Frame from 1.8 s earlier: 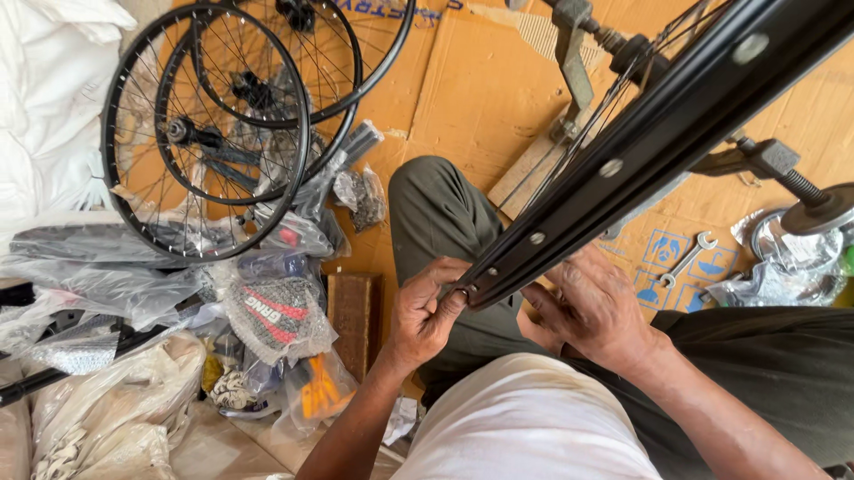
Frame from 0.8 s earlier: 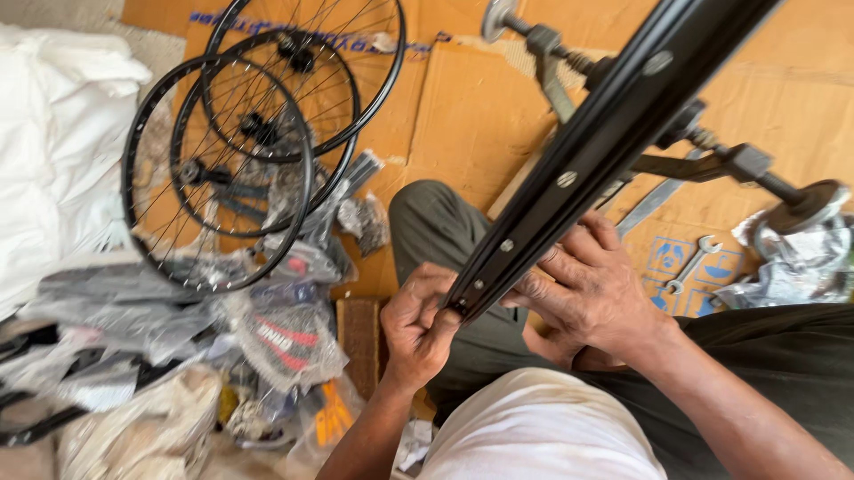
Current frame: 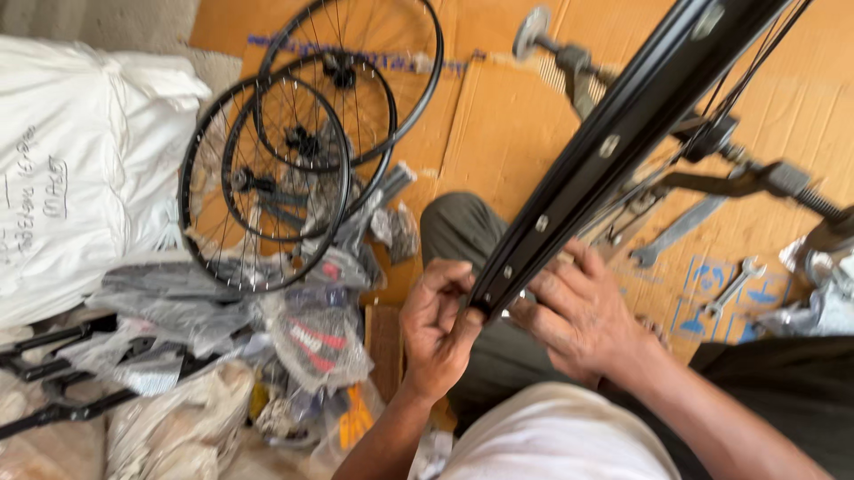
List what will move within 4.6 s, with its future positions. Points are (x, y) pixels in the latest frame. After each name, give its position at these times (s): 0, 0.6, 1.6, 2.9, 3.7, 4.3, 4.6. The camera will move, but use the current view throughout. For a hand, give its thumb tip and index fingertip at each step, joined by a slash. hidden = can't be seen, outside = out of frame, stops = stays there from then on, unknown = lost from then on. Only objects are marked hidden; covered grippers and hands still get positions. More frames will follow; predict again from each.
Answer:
black spoked bicycle wheel: (627, 140) (637, 147) (631, 110) (657, 137) (701, 133) (703, 139) (669, 140)
small round silver spoke key: (522, 295) hidden (527, 305) (649, 216) hidden hidden hidden
left hand: (483, 307)/(467, 267) (484, 323)/(481, 302) (429, 309)/(431, 245) (488, 350)/(475, 283) (532, 333)/(492, 275) (518, 305)/(503, 278) (520, 338)/(462, 269)
right hand: (520, 316)/(514, 300) (513, 316)/(511, 296) (531, 319)/(538, 301) (622, 213)/(646, 206) (624, 207)/(630, 202) (618, 207)/(624, 206) (622, 209)/(636, 203)

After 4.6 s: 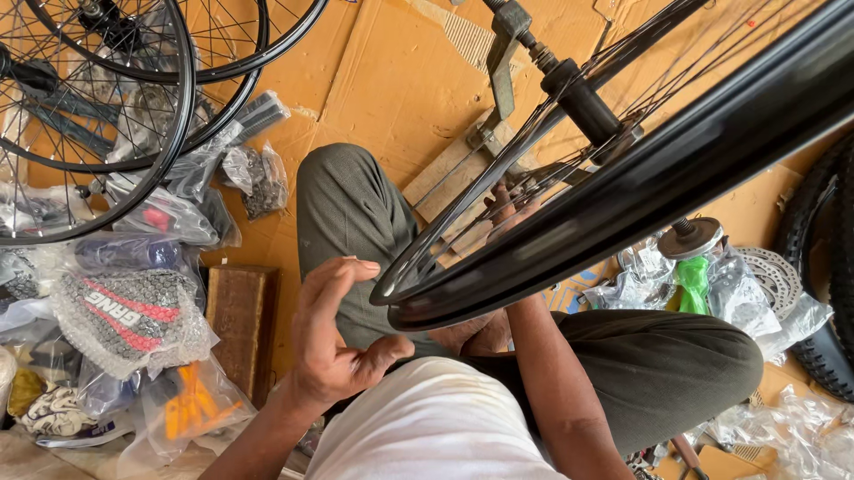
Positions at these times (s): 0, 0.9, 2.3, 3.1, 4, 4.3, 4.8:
black spoked bicycle wheel: (607, 153) (571, 109) (574, 146) (589, 144) (598, 141) (596, 149) (579, 137)
small round silver spoke key: hidden (515, 188) hidden (426, 323) (419, 334) (413, 329) (407, 298)
left hand: (416, 349)/(354, 264) (407, 306)/(394, 280) (385, 317)/(379, 271) (390, 317)/(393, 278) (396, 327)/(380, 303) (398, 339)/(376, 253) (388, 331)/(353, 317)
right hand: (506, 186)/(518, 181) (494, 189)/(515, 180) (428, 309)/(423, 289) (438, 342)/(441, 312) (432, 326)/(440, 297) (421, 316)/(442, 307) (421, 322)/(437, 298)

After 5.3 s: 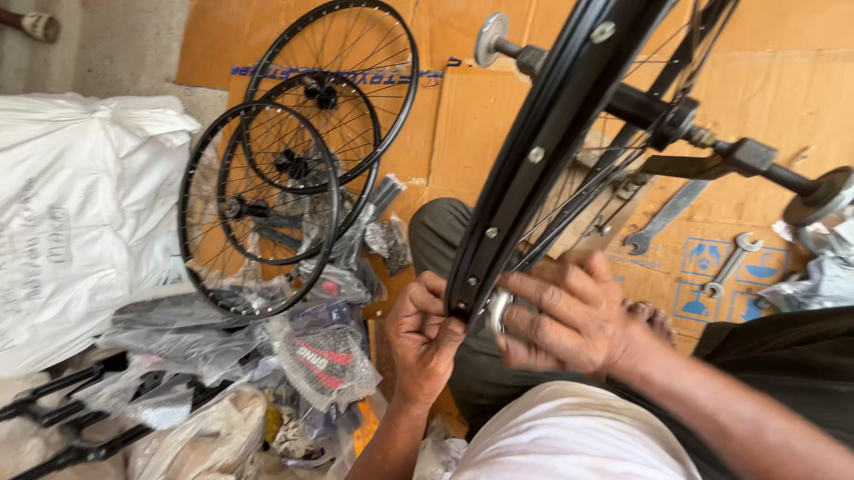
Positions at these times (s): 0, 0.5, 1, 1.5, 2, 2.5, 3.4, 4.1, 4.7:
black spoked bicycle wheel: (587, 133) (593, 98) (596, 100) (629, 134) (643, 128) (632, 130) (631, 134) (602, 140) (651, 126)
small round silver spoke key: (499, 313) (648, 219) (623, 199) hidden hidden hidden hidden hidden hidden
left hand: (462, 321)/(448, 314) (364, 317)/(399, 261) (394, 329)/(419, 273) (440, 327)/(457, 282) (477, 341)/(474, 284) (502, 342)/(474, 285) (512, 322)/(475, 288) (496, 344)/(437, 284) (502, 315)/(472, 274)
right hand: (500, 326)/(509, 308) (625, 223)/(634, 215) (602, 192)/(628, 183) (616, 200)/(631, 195) (613, 204)/(627, 197) (614, 203)/(647, 194) (612, 206)/(638, 197) (614, 203)/(642, 194) (610, 199)/(619, 191)

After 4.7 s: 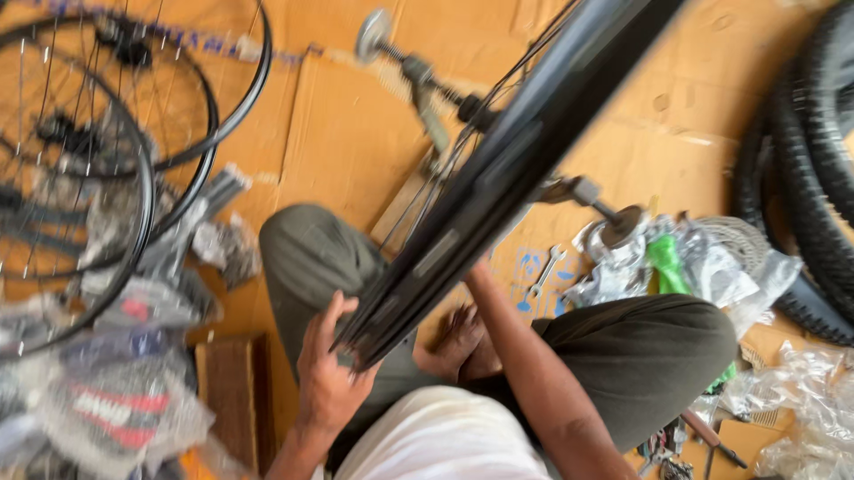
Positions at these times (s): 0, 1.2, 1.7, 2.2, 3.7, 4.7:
black spoked bicycle wheel: (520, 167) (496, 191) (493, 191) (498, 201) (438, 118) (485, 187)
left hand: (376, 342)/(344, 299) (354, 358)/(358, 329) (356, 369)/(357, 337) (362, 380)/(328, 324) (262, 287)/(271, 263) (378, 408)/(330, 323)
right hand: (463, 214)/(470, 206) (422, 350)/(415, 331) (392, 353)/(384, 333) (396, 345)/(392, 339) (475, 223)/(490, 217) (467, 224)/(475, 222)

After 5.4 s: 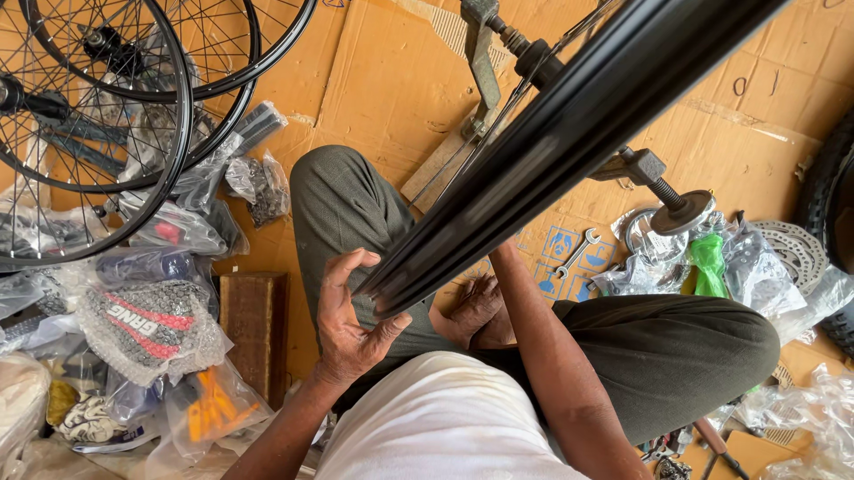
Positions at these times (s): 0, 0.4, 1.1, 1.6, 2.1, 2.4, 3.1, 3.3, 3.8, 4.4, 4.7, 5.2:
black spoked bicycle wheel: (567, 127) (580, 130) (561, 139) (574, 144) (503, 131) (507, 118) (519, 165) (531, 151) (548, 147) (529, 144) (512, 138) (540, 146)
small round silver spoke key: hidden hidden hidden hidden (501, 196) (505, 188) (413, 301) (409, 306) (418, 303) (430, 300) (388, 297) hidden
left hand: (409, 317)/(361, 250) (412, 310)/(369, 252) (395, 296)/(381, 264) (395, 312)/(373, 279) (395, 310)/(362, 269) (386, 315)/(366, 282) (367, 317)/(370, 292) (364, 327)/(363, 297) (367, 334)/(336, 266) (354, 346)/(338, 262) (361, 326)/(351, 267) (378, 341)/(376, 297)
right hand: (509, 193)/(492, 186) (506, 196)/(487, 191) (509, 191)/(488, 186) (514, 190)/(491, 186) (485, 187)/(492, 185) (490, 179)/(498, 177) (412, 316)/(417, 293) (447, 323)/(416, 300) (391, 298)/(405, 299) (424, 320)/(443, 311) (415, 308)/(394, 291) (418, 331)/(396, 289)

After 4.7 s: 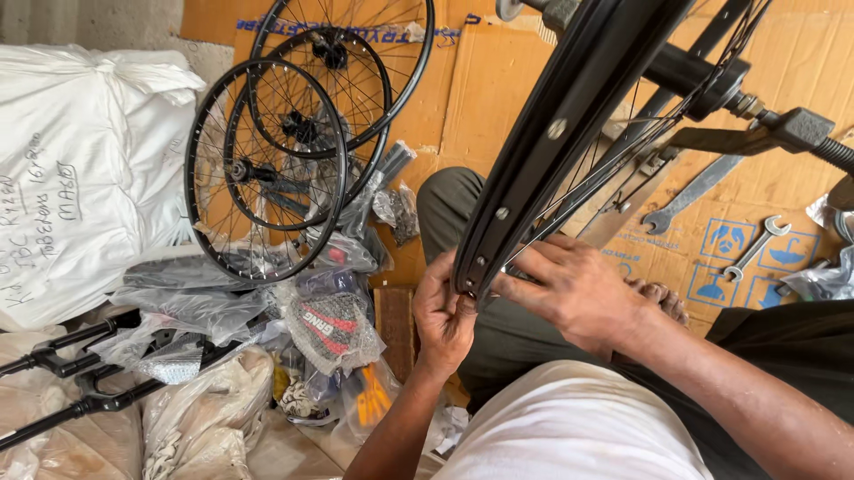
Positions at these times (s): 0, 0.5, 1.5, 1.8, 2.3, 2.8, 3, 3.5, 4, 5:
black spoked bicycle wheel: (607, 120) (629, 119) (604, 145) (608, 167) (734, 8) (646, 36) (667, 48) (717, 109) (701, 112) (683, 108)
small round silver spoke key: (500, 281) hidden hidden hidden (620, 203) (680, 158) (683, 161) hidden hidden hidden
left hand: (475, 304)/(467, 257) (482, 309)/(485, 278) (502, 265)/(489, 227) (507, 277)/(504, 236) (431, 273)/(455, 205) (438, 244)/(435, 208) (433, 295)/(446, 234) (476, 322)/(475, 251) (522, 327)/(487, 252) (536, 308)/(494, 256)
right hand: (527, 293)/(504, 275) (523, 306)/(498, 266) (539, 247)/(539, 230) (545, 232)/(546, 218) (612, 207)/(610, 210) (651, 148)/(678, 141) (650, 159)/(681, 151) (656, 202)/(666, 187) (652, 184)/(688, 169) (655, 184)/(687, 168)

